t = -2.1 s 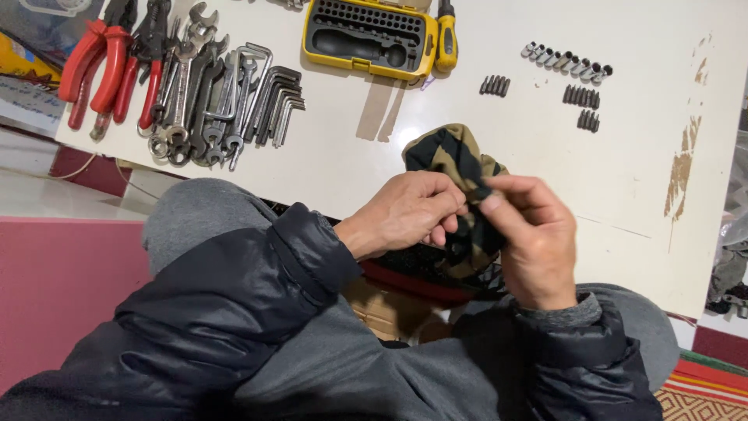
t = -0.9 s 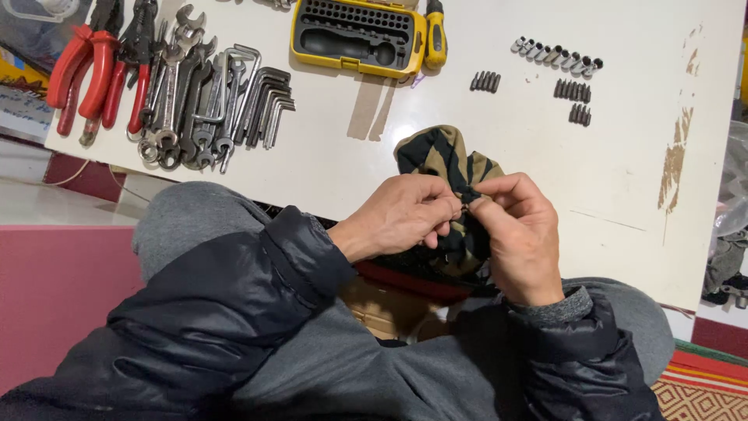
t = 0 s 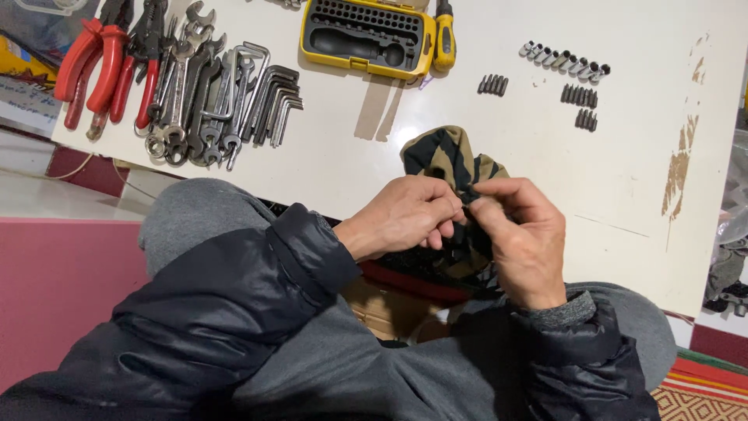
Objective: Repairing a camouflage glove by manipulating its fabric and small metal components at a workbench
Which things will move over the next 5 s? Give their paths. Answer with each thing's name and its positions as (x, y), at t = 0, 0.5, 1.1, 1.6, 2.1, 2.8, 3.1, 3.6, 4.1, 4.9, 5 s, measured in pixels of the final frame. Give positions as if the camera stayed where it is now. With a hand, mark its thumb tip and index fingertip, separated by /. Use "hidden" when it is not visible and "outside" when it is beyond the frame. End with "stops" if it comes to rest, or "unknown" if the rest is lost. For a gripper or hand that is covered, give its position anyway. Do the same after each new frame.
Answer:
left hand: (455, 205)/(460, 220) (457, 204)/(463, 219) (457, 203)/(464, 219) (456, 202)/(463, 212) (458, 201)/(462, 214) (453, 202)/(461, 218) (453, 203)/(459, 219) (459, 198)/(462, 205) (464, 199)/(469, 198) (468, 195)/(466, 202) (468, 194)/(464, 205)
right hand: (479, 203)/(483, 186) (477, 206)/(481, 188) (480, 202)/(485, 185) (491, 197)/(498, 179) (490, 194)/(496, 176) (470, 208)/(471, 192) (497, 195)/(504, 177) (480, 201)/(490, 180) (485, 196)/(493, 182) (485, 196)/(484, 191) (486, 199)/(484, 194)

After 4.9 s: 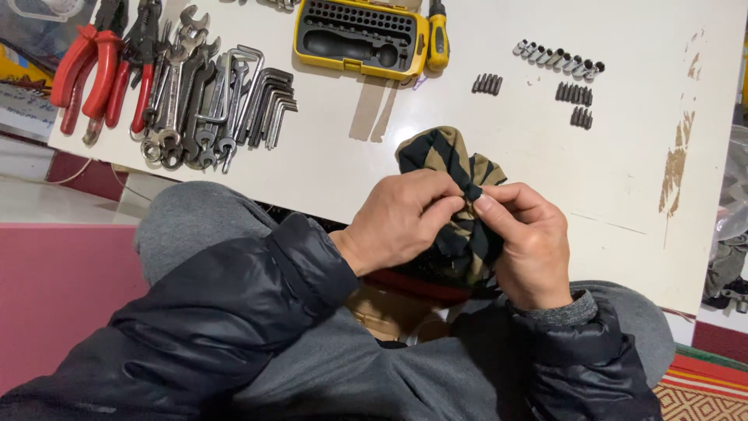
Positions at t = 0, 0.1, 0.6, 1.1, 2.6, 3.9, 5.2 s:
left hand: (461, 195)/(460, 202) (461, 194)/(458, 205) (466, 198)/(470, 205) (459, 213)/(459, 226) (453, 204)/(453, 219) (442, 197)/(439, 208) (449, 199)/(448, 208)
right hand: (479, 196)/(478, 191) (480, 199)/(479, 193) (483, 215)/(479, 211) (477, 221)/(475, 215) (468, 207)/(465, 196) stops

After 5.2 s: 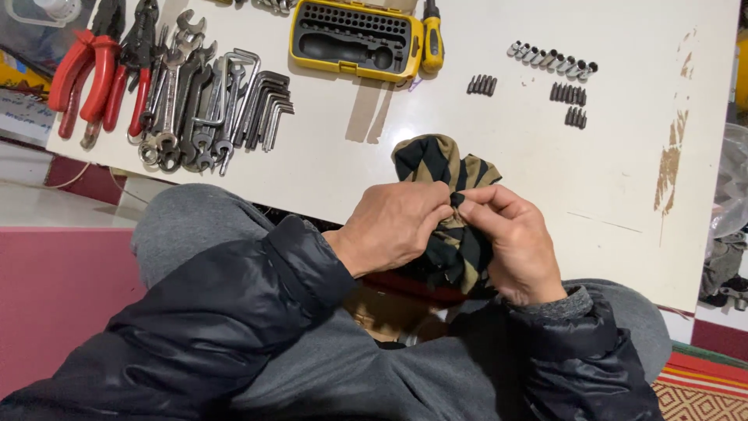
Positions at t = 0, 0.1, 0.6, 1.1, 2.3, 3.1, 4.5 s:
left hand: (445, 200)/(444, 209) (446, 195)/(436, 211) (449, 200)/(443, 220) (449, 196)/(447, 217) (464, 202)/(455, 190) (443, 188)/(442, 200) (440, 188)/(443, 199)
right hand: (462, 205)/(460, 196) (468, 198)/(468, 187) (466, 202)/(465, 191) (468, 198)/(470, 182) (476, 192)/(483, 178) (458, 203)/(461, 188) (466, 198)/(473, 184)

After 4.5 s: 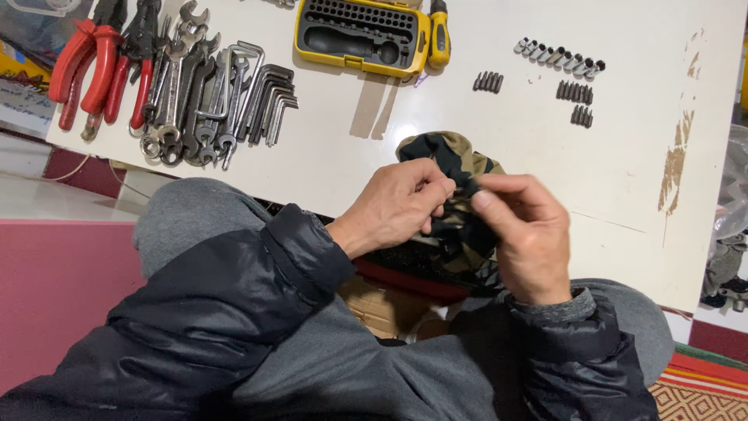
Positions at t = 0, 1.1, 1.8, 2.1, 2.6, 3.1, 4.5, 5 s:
left hand: (445, 185)/(448, 197) (453, 185)/(456, 188) (449, 194)/(454, 206) (452, 184)/(457, 194) (456, 189)/(450, 202) (455, 193)/(449, 203) (448, 174)/(449, 176) (453, 185)/(452, 168)
right hand: (472, 196)/(479, 182) (479, 193)/(480, 178) (469, 197)/(463, 185) (471, 198)/(471, 183) (466, 204)/(467, 192) (467, 202)/(467, 191) (491, 186)/(499, 178) (477, 193)/(482, 182)

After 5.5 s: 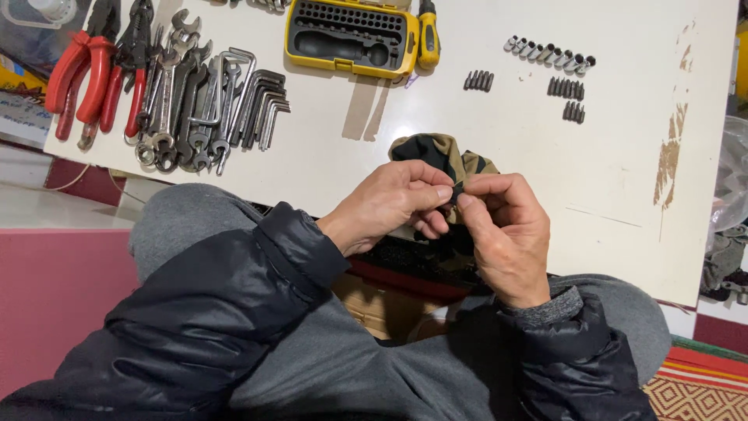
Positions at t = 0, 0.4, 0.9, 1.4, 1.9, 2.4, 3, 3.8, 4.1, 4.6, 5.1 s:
left hand: (450, 192)/(450, 188) (446, 194)/(451, 205) (446, 197)/(448, 208) (449, 194)/(452, 204) (449, 200)/(452, 208) (444, 199)/(447, 213) (440, 189)/(445, 208) (434, 196)/(437, 216) (443, 196)/(442, 207) (438, 196)/(440, 204) (441, 192)/(436, 217)
right hand: (464, 198)/(470, 188) (465, 195)/(477, 179) (467, 189)/(468, 180) (479, 191)/(480, 177) (468, 197)/(473, 179) (460, 200)/(462, 188) (456, 197)/(459, 169) (454, 210)/(453, 190) (464, 203)/(467, 188) (456, 205)/(458, 193) (454, 208)/(457, 185)

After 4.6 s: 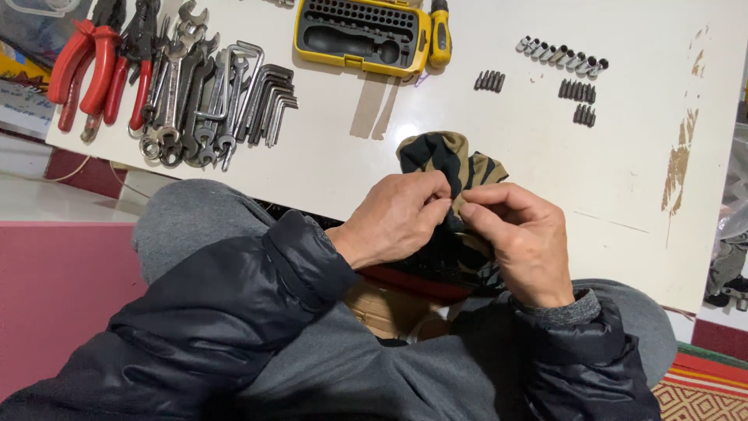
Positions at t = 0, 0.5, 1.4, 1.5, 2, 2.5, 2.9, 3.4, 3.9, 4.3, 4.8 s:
right hand: (463, 207)/(466, 195) (462, 209)/(465, 186) (467, 217)/(471, 203) (466, 217)/(470, 204) (484, 197)/(490, 173) (463, 205)/(465, 189) (461, 204)/(456, 192) (462, 200)/(456, 185) (470, 199)/(464, 184) (473, 200)/(468, 188) (475, 203)/(467, 191)

